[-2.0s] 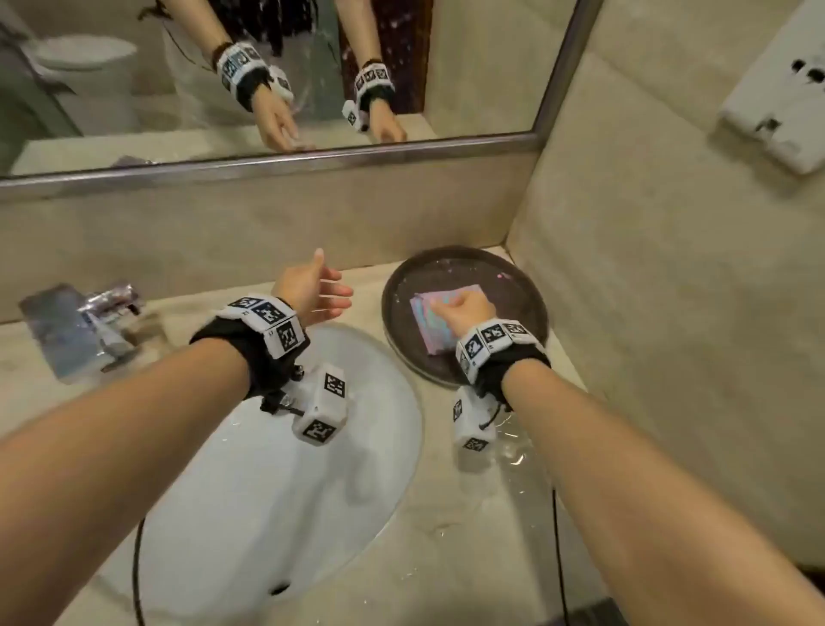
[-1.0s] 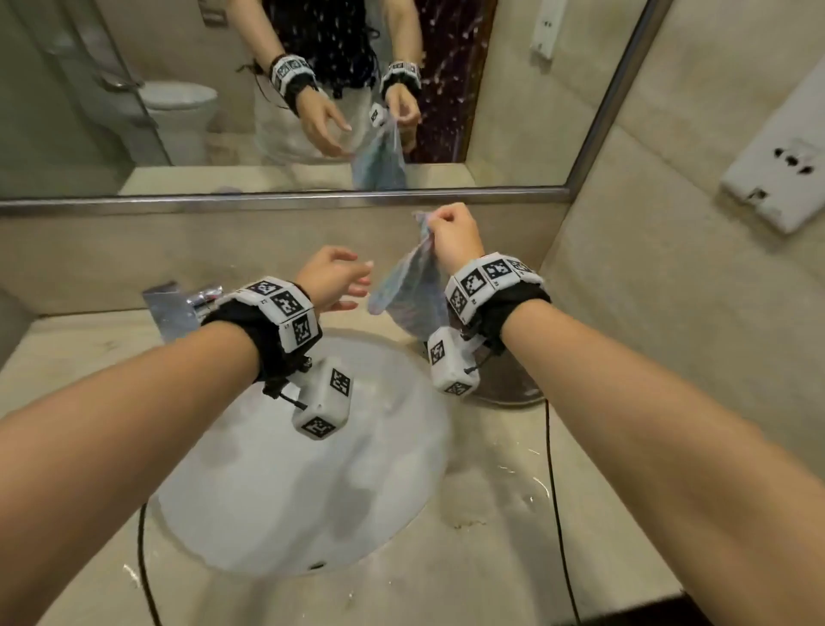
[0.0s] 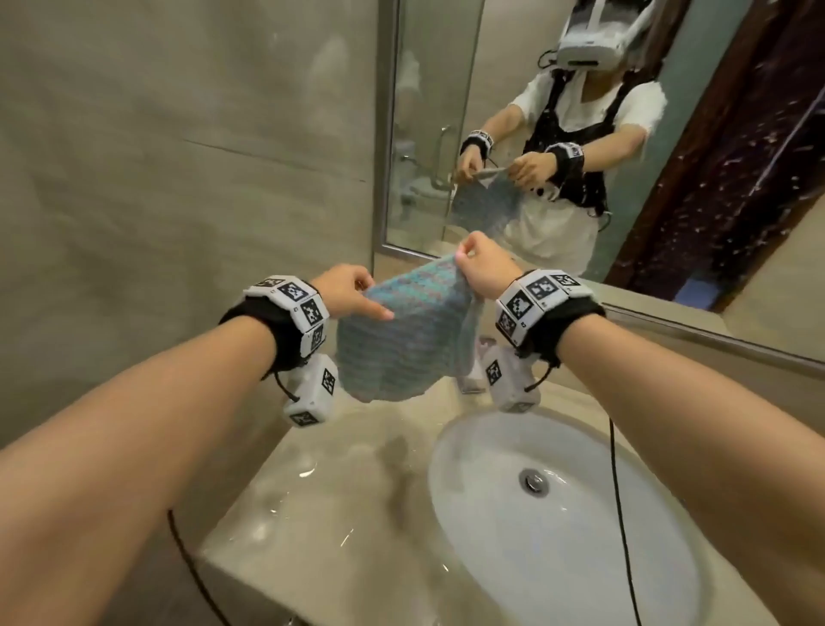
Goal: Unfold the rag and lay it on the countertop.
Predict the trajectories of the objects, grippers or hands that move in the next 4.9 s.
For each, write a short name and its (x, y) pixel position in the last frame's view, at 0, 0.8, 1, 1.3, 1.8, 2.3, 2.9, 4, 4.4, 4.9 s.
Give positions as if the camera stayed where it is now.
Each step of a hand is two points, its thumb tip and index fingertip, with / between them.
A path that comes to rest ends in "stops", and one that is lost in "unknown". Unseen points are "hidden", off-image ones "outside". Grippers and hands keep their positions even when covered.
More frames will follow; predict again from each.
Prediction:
blue and pink striped rag: (409, 330) (402, 284) (394, 366) (388, 385) (394, 373) (405, 353) (403, 354) (366, 420) (342, 470) (336, 487)
left hand: (392, 316)/(377, 300) (359, 273)/(358, 270) (357, 382)/(358, 365) (357, 403)/(361, 387) (370, 389)/(379, 375) (384, 364)/(394, 349) (380, 371)/(391, 355) (332, 456)/(347, 435) (306, 519)/(322, 487) (263, 546)/(278, 536)
right hand: (460, 250)/(459, 254) (455, 274)/(453, 266) (435, 384)/(436, 372) (423, 405)/(427, 390) (418, 399)/(430, 378) (422, 373)/(440, 356) (424, 380)/(437, 358) (392, 462)/(404, 429) (382, 512)/(389, 473) (338, 516)/(353, 490)

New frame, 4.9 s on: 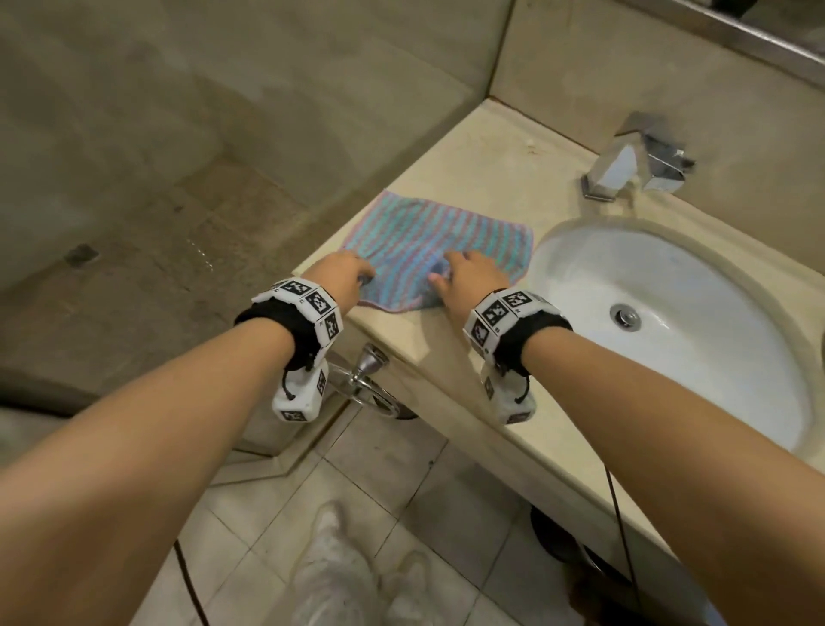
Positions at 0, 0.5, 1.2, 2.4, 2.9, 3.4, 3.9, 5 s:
blue and pink striped rag: (432, 248) (427, 245) (454, 284) (676, 496) outside outside outside outside
left hand: (354, 283)/(368, 281) (362, 252)/(363, 254) (429, 332)/(437, 291) (640, 529)/(667, 461) (765, 607)/(810, 543) outside outside outside
right hand: (432, 273)/(447, 258) (376, 299)/(428, 242) (439, 360)/(463, 285) (662, 552)/(707, 474) outside outside outside outside

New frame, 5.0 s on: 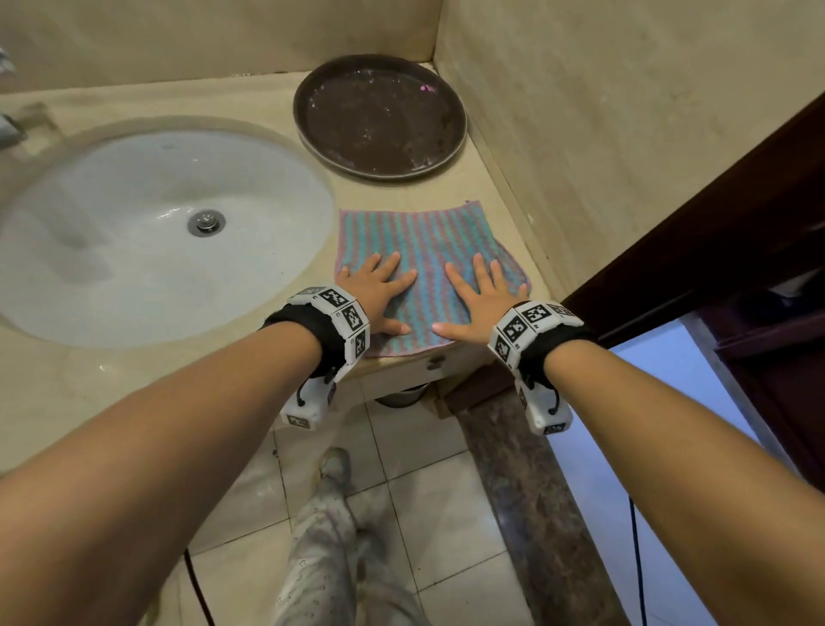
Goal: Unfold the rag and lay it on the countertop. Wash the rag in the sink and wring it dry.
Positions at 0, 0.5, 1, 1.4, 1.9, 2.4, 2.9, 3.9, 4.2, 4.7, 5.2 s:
blue and pink striped rag: (424, 271) (436, 262) (434, 217) (426, 204) (424, 224) (370, 275) (306, 285) (202, 82) (216, 92) (129, 103) (108, 105)
left hand: (410, 330)/(415, 269) (422, 313)/(429, 251) (418, 252)/(421, 195) (410, 230)/(415, 187) (402, 268)/(406, 216) (344, 335)/(344, 276) (239, 309)/(250, 302) (156, 114)/(159, 82) (202, 134)/(203, 97) (104, 149)/(99, 105) (114, 132)/(91, 95)
right hand: (431, 329)/(448, 266) (441, 309)/(461, 247) (432, 248)/(456, 189) (422, 222)/(451, 170) (424, 262)/(452, 203) (376, 327)/(396, 255) (337, 299)/(328, 279) (252, 91)/(257, 73) (260, 115)/(262, 99) (181, 111)/(170, 94) (129, 96)/(133, 85)

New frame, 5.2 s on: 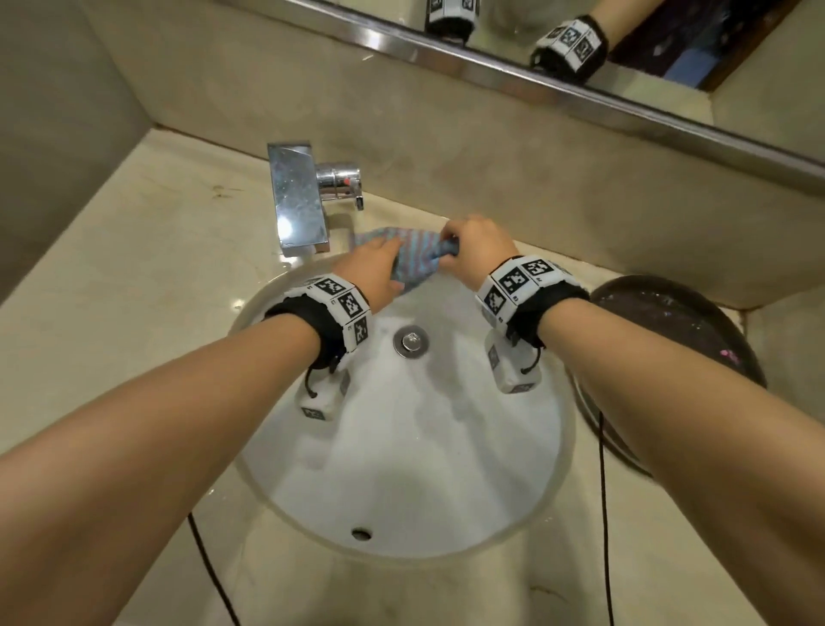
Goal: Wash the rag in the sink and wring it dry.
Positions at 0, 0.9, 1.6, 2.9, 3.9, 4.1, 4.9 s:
blue and pink striped rag: (412, 254) (496, 249) (435, 223) (429, 243) (416, 246) (418, 242) (422, 269)
left hand: (403, 283)/(402, 235) (500, 203)/(514, 212) (445, 266)/(421, 192) (442, 294)/(441, 277) (399, 285)/(399, 230) (412, 285)/(401, 242) (439, 320)/(426, 308)
right hand: (437, 260)/(442, 242) (521, 285)/(536, 226) (465, 229)/(449, 206) (428, 255)/(408, 199) (423, 274)/(433, 231) (424, 272)/(435, 231) (435, 269)/(412, 223)

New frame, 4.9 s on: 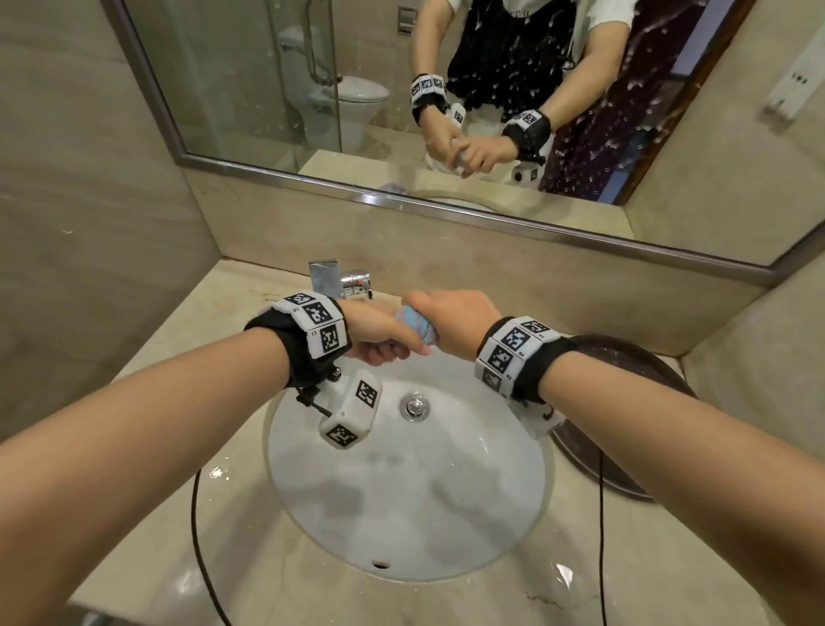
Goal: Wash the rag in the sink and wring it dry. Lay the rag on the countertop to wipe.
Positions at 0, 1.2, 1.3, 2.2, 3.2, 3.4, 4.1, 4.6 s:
blue and pink striped rag: (414, 325) (409, 312) (407, 307) (262, 364) (136, 435) (138, 491) (161, 451) (226, 365)
left hand: (427, 356)/(417, 347) (396, 327)/(391, 303) (393, 322)/(381, 314) (223, 365)/(197, 361) (67, 429)/(62, 434) (80, 508)/(68, 511) (123, 493)/(143, 464) (201, 391)/(212, 373)
right hand: (423, 326)/(406, 299) (420, 333)/(425, 300) (433, 309)/(438, 298) (243, 272)/(263, 296) (205, 389)/(199, 408) (206, 463)/(204, 481) (193, 477)/(204, 468) (255, 389)/(258, 385)

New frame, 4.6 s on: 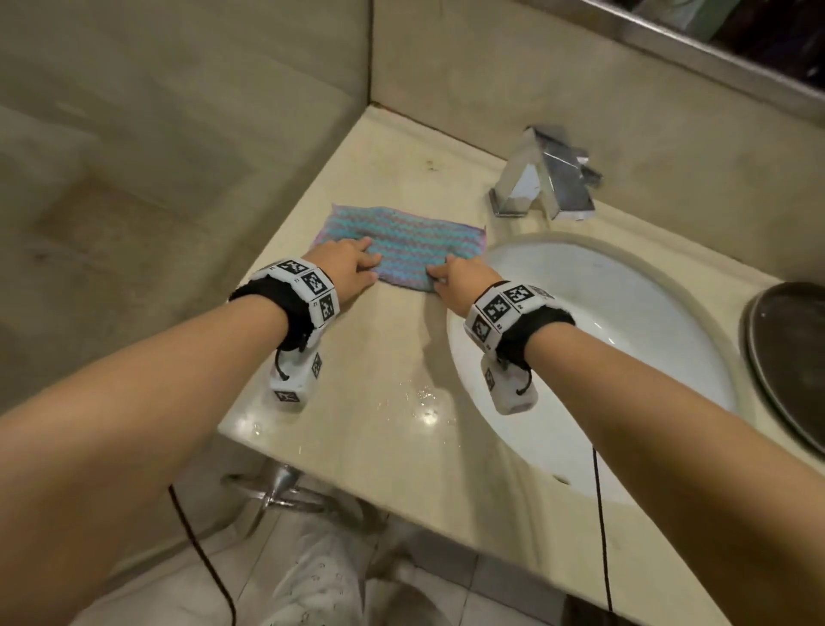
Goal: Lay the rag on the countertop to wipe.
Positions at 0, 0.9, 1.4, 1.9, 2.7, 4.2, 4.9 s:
blue and pink striped rag: (402, 244) (420, 146) (410, 180) (368, 273) (287, 354) (444, 419) (426, 331)
left hand: (377, 269)/(379, 250) (399, 168)/(403, 152) (387, 211)/(392, 182) (345, 303)/(344, 272) (260, 404)/(266, 361) (433, 442)/(429, 406) (422, 347)/(423, 320)
right hand: (439, 278)/(430, 273) (435, 181)/(443, 168) (428, 227)/(436, 200) (396, 328)/(398, 291) (333, 406)/(331, 366) (495, 494)/(475, 454) (450, 409)/(442, 381)

